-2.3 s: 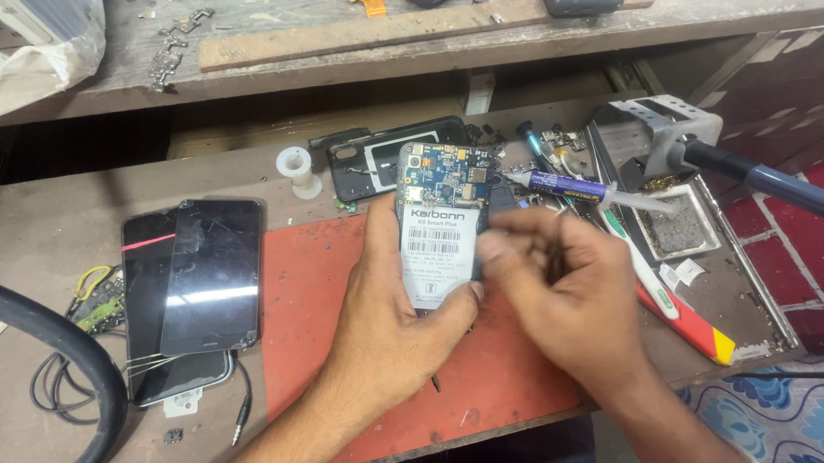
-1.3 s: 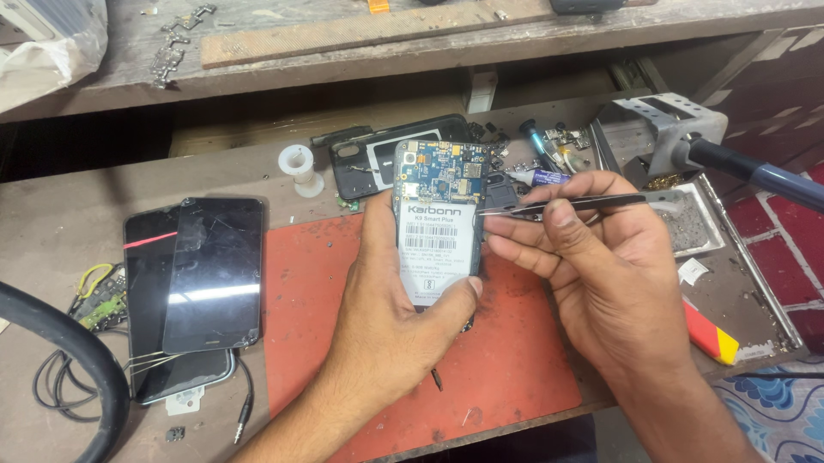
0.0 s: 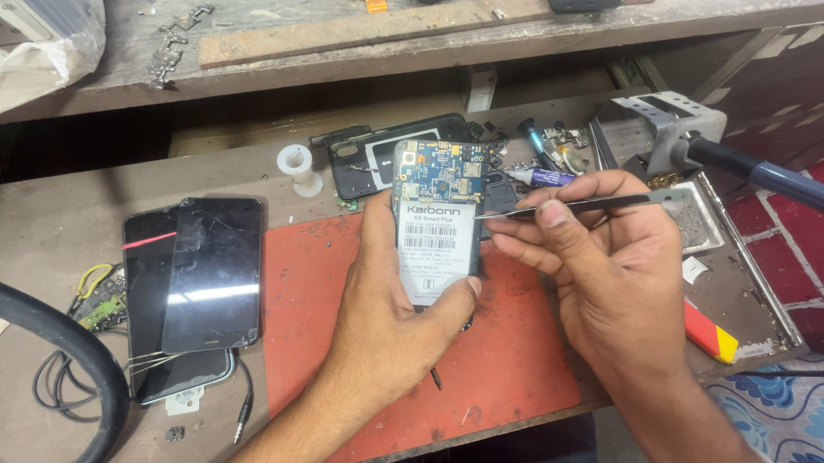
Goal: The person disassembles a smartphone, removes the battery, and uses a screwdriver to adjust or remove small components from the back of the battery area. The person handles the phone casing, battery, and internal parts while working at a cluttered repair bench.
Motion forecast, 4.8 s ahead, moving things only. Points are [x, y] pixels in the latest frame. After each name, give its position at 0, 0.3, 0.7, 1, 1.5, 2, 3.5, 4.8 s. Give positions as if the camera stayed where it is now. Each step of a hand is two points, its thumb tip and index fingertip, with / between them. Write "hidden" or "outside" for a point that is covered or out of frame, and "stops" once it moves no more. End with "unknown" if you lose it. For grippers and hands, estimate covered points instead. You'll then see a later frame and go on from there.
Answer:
opened Karbonn smartphone: [436, 231] [438, 231] [437, 232] [435, 232] [434, 232] [437, 232] [448, 237] [459, 270]
metal tweezers: [569, 207] [570, 206] [575, 205] [615, 203] [529, 229] [531, 231] [548, 210] [538, 202]
left hand: [467, 284]/[428, 192] [467, 283]/[429, 196] [466, 285]/[427, 193] [464, 285]/[428, 197] [467, 282]/[428, 200] [469, 287]/[427, 195] [474, 292]/[441, 200] [433, 230]/[453, 224]
right hand: [554, 206]/[561, 190] [559, 204]/[568, 189] [561, 204]/[570, 185] [620, 188]/[610, 183] [488, 257]/[473, 255] [488, 260]/[482, 252] [505, 228]/[486, 227] [497, 223]/[490, 218]

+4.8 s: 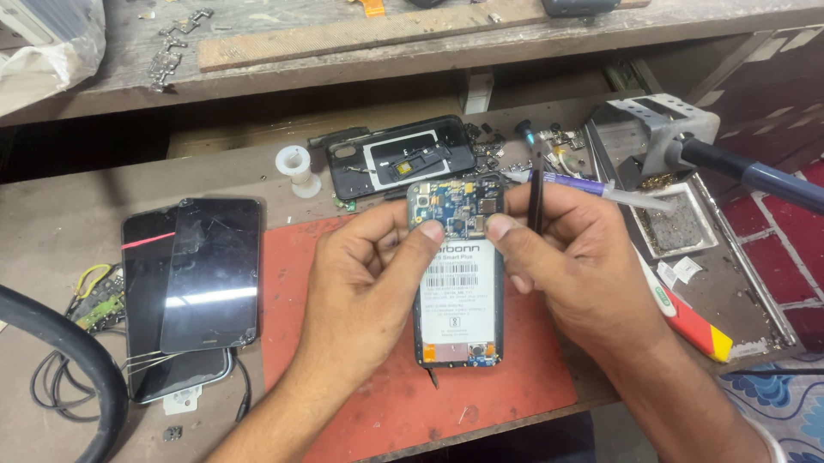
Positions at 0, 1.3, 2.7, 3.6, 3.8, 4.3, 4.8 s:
opened Karbonn smartphone: [457, 273] [362, 243] [419, 280] [433, 285] [430, 285] [429, 287] [445, 297]
metal tweezers: [536, 206] [511, 176] hidden hidden hidden hidden hidden
black plastic phone midframe: [494, 204] [494, 204] [464, 254] [436, 259] [433, 259] [430, 261] [445, 271]
left hand: [432, 234]/[452, 227] [320, 194]/[338, 185] [402, 231]/[416, 204] [391, 232]/[425, 198] [378, 228]/[420, 197] [403, 231]/[423, 217] [415, 229]/[439, 229]
right hand: [495, 227]/[488, 221] [538, 198]/[534, 194] [473, 240]/[461, 189] [445, 252]/[429, 203] [444, 257]/[428, 206] [471, 215]/[450, 197] [476, 220]/[464, 212]

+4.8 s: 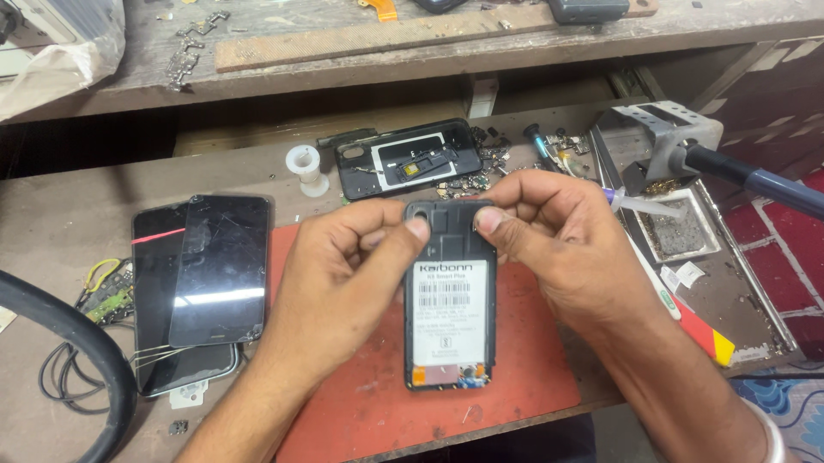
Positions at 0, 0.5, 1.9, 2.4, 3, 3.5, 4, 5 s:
opened Karbonn smartphone: [449, 296] [452, 301] [474, 292] [451, 251] [441, 223] [440, 226] [435, 258] [434, 266]
black plastic phone midframe: [449, 270] [451, 273] [458, 273] [430, 244] [420, 225] [421, 226] [416, 262] [417, 269]
left hand: [421, 228]/[444, 229] [425, 220]/[442, 226] [430, 231]/[449, 239] [400, 206]/[419, 218] [390, 215]/[398, 208] [393, 214]/[403, 201] [405, 247]/[413, 221] [403, 253]/[400, 226]
right hand: [481, 220]/[469, 213] [480, 225]/[467, 221] [476, 255]/[459, 239] [494, 245]/[473, 222] [495, 257]/[505, 163] [472, 280]/[488, 170] [465, 306]/[462, 161] [466, 148]/[442, 134]

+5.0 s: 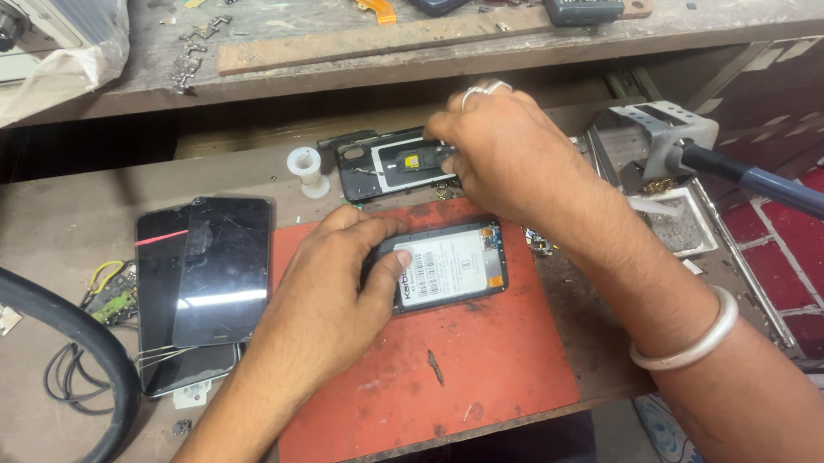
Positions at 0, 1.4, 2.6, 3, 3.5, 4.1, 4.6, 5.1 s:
opened Karbonn smartphone: [434, 266] [427, 258] [442, 270] [441, 272] [441, 273] [441, 276] [461, 231] [454, 242]
black plastic phone midframe: [417, 269] [426, 281] [440, 295] [438, 295] [438, 296] [439, 300] [448, 250] [433, 251]
small black speaker cover: [424, 159] [526, 192] [450, 195] [448, 199] [448, 202] [451, 206] [502, 163] [526, 215]
left hand: [403, 253]/[401, 227] [415, 242]/[418, 196] [424, 236]/[430, 174] [420, 223]/[433, 181] [418, 204]/[438, 192] [425, 209]/[446, 200] [433, 274]/[439, 232] [405, 265]/[408, 205]
right hand: [466, 151]/[442, 137] [535, 205]/[517, 164] [465, 215]/[470, 175] [466, 217]/[467, 182] [489, 214]/[472, 202] [491, 211]/[476, 206] [542, 175]/[522, 179] [519, 205]/[514, 204]

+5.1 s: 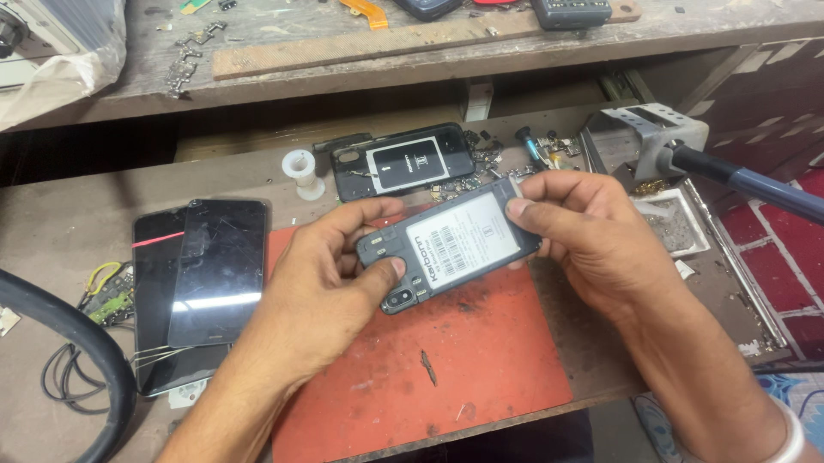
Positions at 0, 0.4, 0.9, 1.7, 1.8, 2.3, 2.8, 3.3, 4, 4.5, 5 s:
opened Karbonn smartphone: [448, 243] [429, 255] [425, 255] [424, 252] [427, 252] [429, 253] [440, 251] stops
black plastic phone midframe: [427, 252] [410, 255] [406, 256] [404, 253] [407, 254] [409, 257] [414, 255] stops
small black speaker cover: [519, 216] [500, 257] [492, 245] [486, 240] [489, 240] [493, 239] stops
blue and black precision screwdriver: [533, 150] [533, 150] [533, 150] [533, 150] [533, 150] [533, 150] [533, 150] [533, 150] [533, 150] [521, 138] [576, 132]
left hand: [400, 266]/[403, 207] [387, 263]/[375, 214] [382, 268]/[364, 212] [334, 209]/[337, 177] [339, 201]/[339, 169] [338, 190]/[341, 192] [443, 232]/[456, 216] [416, 198]/[415, 175] [402, 219]/[395, 191] [385, 213]/[381, 183] [344, 206]/[373, 170]
right hand: [513, 206]/[508, 205] [496, 244]/[493, 225] [485, 237]/[485, 211] [473, 258]/[470, 209] [465, 261]/[463, 205] [478, 259]/[479, 210] [495, 217]/[489, 188] [579, 159]/[569, 143] [566, 167]/[561, 165] [523, 146]/[531, 133] [583, 106]/[603, 92]

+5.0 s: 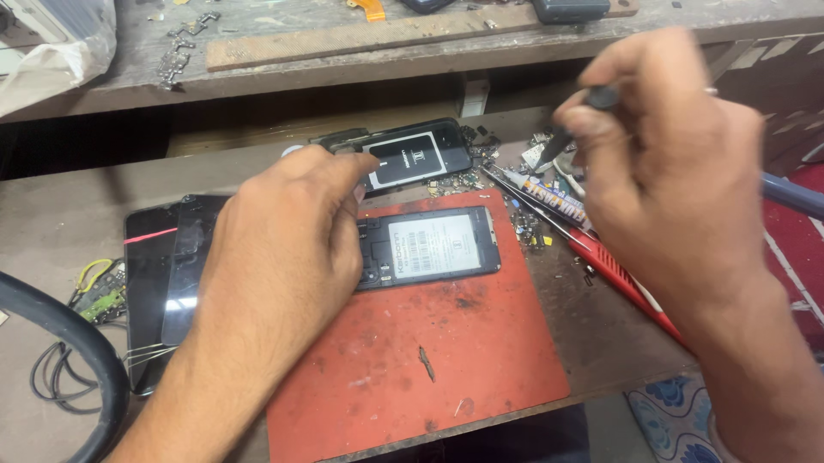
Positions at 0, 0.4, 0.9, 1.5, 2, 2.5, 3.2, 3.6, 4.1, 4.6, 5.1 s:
black plastic phone midframe: [406, 250] [406, 250] [406, 250] [406, 250] [406, 250] [406, 250] [406, 250] [392, 256] stops
small black speaker cover: [487, 238] [487, 238] [487, 238] [487, 238] [487, 238] [487, 238] [487, 238] [489, 258] hidden hidden hidden
black and white phone battery: [406, 159] [406, 159] [406, 159] [406, 159] [422, 158] [434, 163] [484, 202] [452, 229] [438, 239] [439, 237] [446, 231]
blue and black precision screwdriver: [574, 126] [586, 153] [617, 127] [623, 136] [624, 140] [619, 139] [570, 170] [537, 201] [520, 215] [530, 213] [538, 218]
black phone back cover: [400, 157] [400, 157] [400, 157] [400, 157] [424, 155] [435, 161] [403, 168] stops
left hand: [338, 202]/[367, 165] [474, 220]/[476, 187] [424, 169]/[428, 149] [409, 174]/[398, 155] [400, 175]/[389, 142] [413, 153]/[393, 142] [451, 152]/[465, 154] [364, 223]/[361, 194] [376, 299]/[364, 223] stops
right hand: [581, 99]/[602, 85] [672, 109]/[673, 93] [588, 148]/[681, 69] [602, 155]/[685, 78] [604, 159]/[684, 80] [598, 158]/[680, 78] [522, 189]/[511, 175] [487, 223]/[497, 188] [473, 238]/[479, 222] [476, 228]/[478, 205] [482, 226]/[488, 194]

